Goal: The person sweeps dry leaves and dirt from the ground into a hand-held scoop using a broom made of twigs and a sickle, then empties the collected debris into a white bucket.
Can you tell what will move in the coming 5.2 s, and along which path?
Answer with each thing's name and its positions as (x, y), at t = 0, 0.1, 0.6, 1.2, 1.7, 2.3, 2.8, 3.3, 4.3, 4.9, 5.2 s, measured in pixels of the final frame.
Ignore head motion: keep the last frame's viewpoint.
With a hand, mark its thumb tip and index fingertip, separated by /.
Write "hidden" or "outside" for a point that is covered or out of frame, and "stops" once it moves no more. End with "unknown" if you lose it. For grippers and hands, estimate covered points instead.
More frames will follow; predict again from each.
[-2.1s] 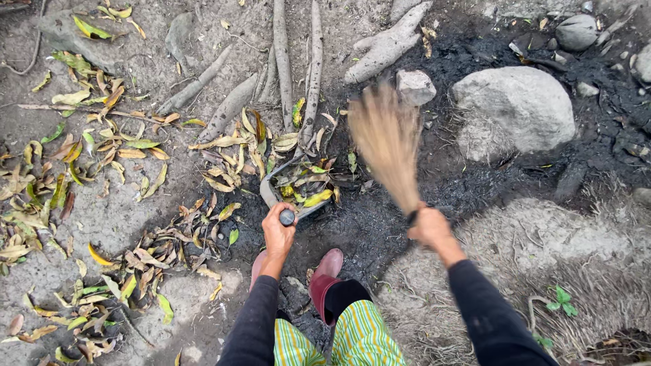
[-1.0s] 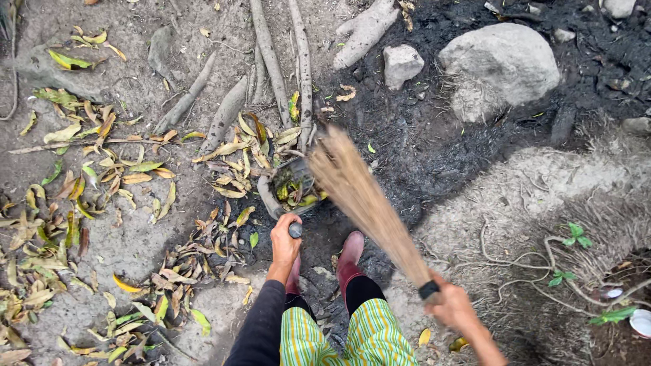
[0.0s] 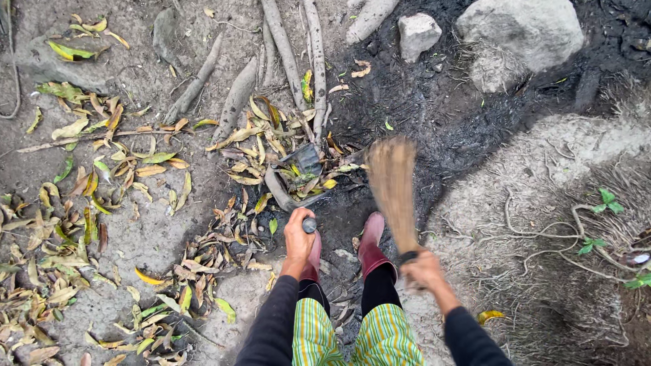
twig broom: (395, 203) (364, 208) (388, 198) (382, 208) (356, 215) (348, 219) (338, 212) (386, 176) (298, 217) (258, 241) (170, 286)
grey long-handled dustpan: (300, 179) (302, 178) (286, 186) (292, 178) (290, 178) (290, 180) (284, 185) (280, 188) (251, 199) (177, 284) outside
left hand: (311, 224)/(312, 215) (312, 223)/(312, 214) (291, 228)/(286, 221) (288, 226)/(290, 215) (290, 227)/(290, 216) (290, 229)/(291, 216) (287, 226)/(287, 216) (288, 225)/(284, 215) (266, 230)/(261, 222) (203, 305)/(185, 307) outside
right hand: (403, 270)/(410, 260) (374, 284)/(381, 277) (418, 285)/(425, 256) (426, 307)/(434, 270) (400, 297)/(402, 264) (392, 304)/(397, 267) (365, 292)/(375, 262) (406, 255)/(413, 235) (351, 298)/(352, 255) (361, 288)/(338, 247) (289, 303)/(258, 269)

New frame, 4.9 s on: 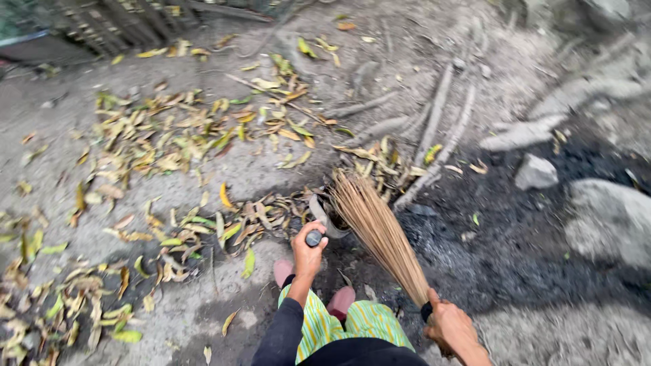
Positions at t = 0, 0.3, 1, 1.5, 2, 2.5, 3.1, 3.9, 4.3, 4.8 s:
twig broom: (378, 238) (318, 213) (178, 193) (109, 257) (11, 304) (31, 307) (6, 295) (159, 162) (259, 145) (368, 177)
grey long-handled dustpan: (330, 213) (253, 212) (99, 235) (30, 327) outside outside outside outside (118, 129) (306, 130)
left hand: (326, 241)/(321, 230) (259, 235)/(248, 229) (134, 248)/(115, 250) (48, 337)/(23, 347) outside (58, 355)/(43, 344) (55, 339)/(50, 332) (28, 276)/(6, 263) (113, 194)/(103, 182) (275, 165)/(275, 152)
right hand: (429, 332)/(432, 287) (384, 285)/(378, 248) (265, 199)/(243, 174) (192, 212)/(167, 204) (115, 246)/(99, 237) (114, 259)/(107, 249) (109, 246)/(115, 229) (224, 181)/(231, 184) (291, 197)/(282, 199) (352, 253)/(357, 244)

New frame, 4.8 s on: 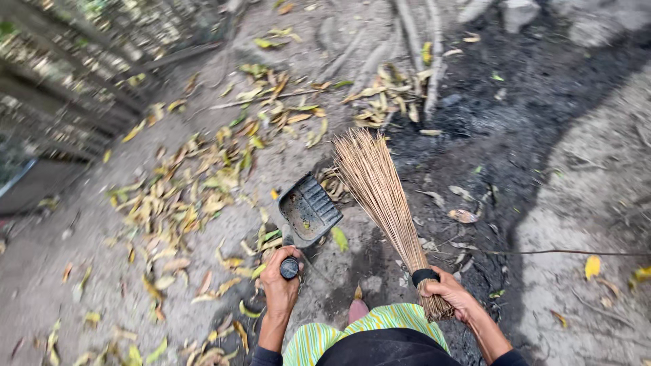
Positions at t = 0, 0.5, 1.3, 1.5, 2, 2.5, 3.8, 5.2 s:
twig broom: (384, 205) (434, 172) (466, 119) (427, 103) (482, 92) (467, 119) (461, 87) (458, 46)
grey long-handled dustpan: (307, 212) (375, 144) (376, 70) (377, 64) (370, 53) (368, 54) (373, 57) (374, 57)
left hand: (300, 264)/(294, 254) (364, 183)/(363, 171) (362, 87)/(365, 76) (365, 80)/(368, 71) (353, 71)/(353, 60) (357, 78)/(361, 68) (363, 79)/(364, 70) (374, 76)/(376, 67)
right hand: (421, 290)/(417, 273) (445, 256)/(446, 240) (441, 151)/(446, 157) (413, 142)/(418, 140) (470, 136)/(481, 133) (453, 167)/(472, 159) (459, 134)/(473, 125) (501, 77)/(498, 64)

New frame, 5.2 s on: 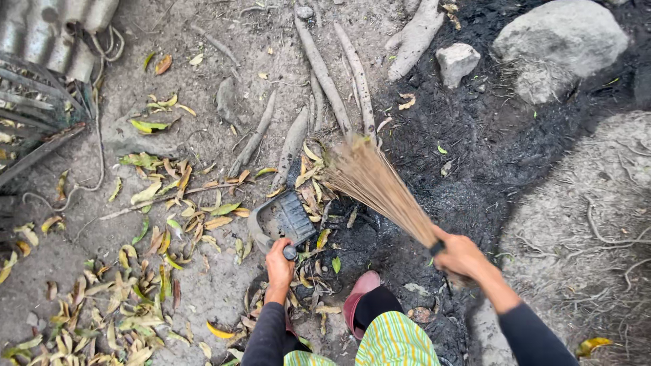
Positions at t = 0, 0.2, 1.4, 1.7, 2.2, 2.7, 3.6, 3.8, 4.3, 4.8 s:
twig broom: (384, 193) (415, 176) (394, 196) (347, 241) (339, 205) (379, 257) (345, 201) (325, 250) (349, 260) (377, 257)
grey long-handled dustpan: (282, 223) (279, 220) (277, 229) (270, 238) (270, 238) (268, 240) (267, 244) (267, 245) (264, 240) (263, 240)
left hand: (288, 254)/(288, 242) (287, 251)/(286, 242) (270, 276)/(265, 267) (268, 278)/(268, 266) (272, 277)/(271, 265) (270, 277)/(271, 266) (271, 291)/(270, 277) (270, 286)/(270, 272) stops
right hand: (440, 264)/(433, 225) (463, 250)/(466, 211) (414, 267)/(431, 235) (377, 313)/(384, 276) (348, 266)/(358, 250) (412, 344)/(423, 308) (354, 258)/(360, 236) (360, 324)/(358, 288) (351, 324)/(364, 298) (379, 329)/(391, 311)

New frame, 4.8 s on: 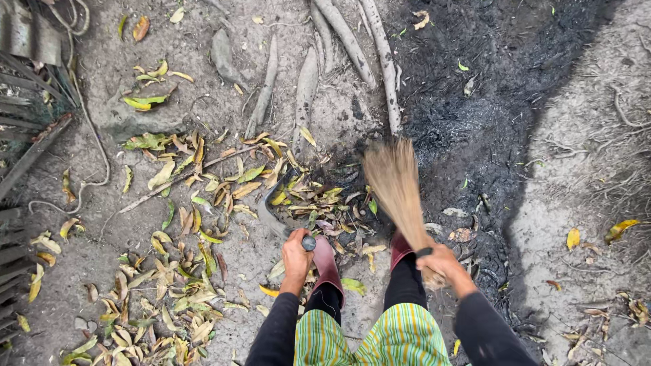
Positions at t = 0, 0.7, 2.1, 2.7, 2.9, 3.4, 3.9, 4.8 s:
twig broom: (401, 201) (348, 225) (345, 206) (343, 206) (352, 169) (316, 256) (305, 313) outside
grey long-handled dustpan: (289, 206) (289, 207) (290, 217) (280, 227) (281, 228) (267, 253) (251, 344) outside
left hand: (309, 248)/(309, 235) (313, 248)/(310, 233) (306, 253)/(301, 244) (284, 247)/(275, 245) (284, 246)/(274, 244) (282, 271)/(273, 272) outside outside
right hand: (419, 265)/(425, 248) (379, 294)/(382, 272) (380, 267)/(381, 245) (407, 261)/(397, 223) (400, 220)/(394, 186) (370, 307)/(361, 275) (393, 343)/(367, 301) outside

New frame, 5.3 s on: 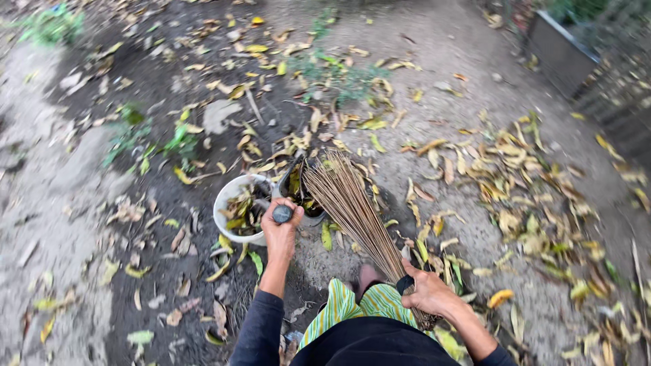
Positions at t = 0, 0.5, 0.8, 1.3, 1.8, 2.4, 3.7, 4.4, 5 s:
twig broom: (356, 220) (337, 209) (331, 208) (340, 195) (338, 194) (340, 191) (384, 178) (488, 218) (545, 308)
grey long-handled dustpan: (299, 193) (265, 203) (260, 203) (258, 190) (245, 180) (234, 178) (268, 150) (391, 118) (589, 183)
left hand: (302, 209)/(292, 208) (274, 204)/(265, 203) (296, 201)/(291, 192) (336, 243)/(339, 237) (331, 240)/(336, 234) (327, 241)/(325, 235) (320, 214)/(319, 201) (383, 167)/(381, 159) (520, 194)/(529, 181)
right hand: (405, 300)/(407, 257) (405, 265)/(392, 230) (388, 251)/(381, 226) (392, 233)/(390, 212) (398, 235)/(391, 212) (404, 230)/(391, 198) (456, 233)/(446, 206) (489, 288)/(497, 285) (485, 344)/(502, 358)

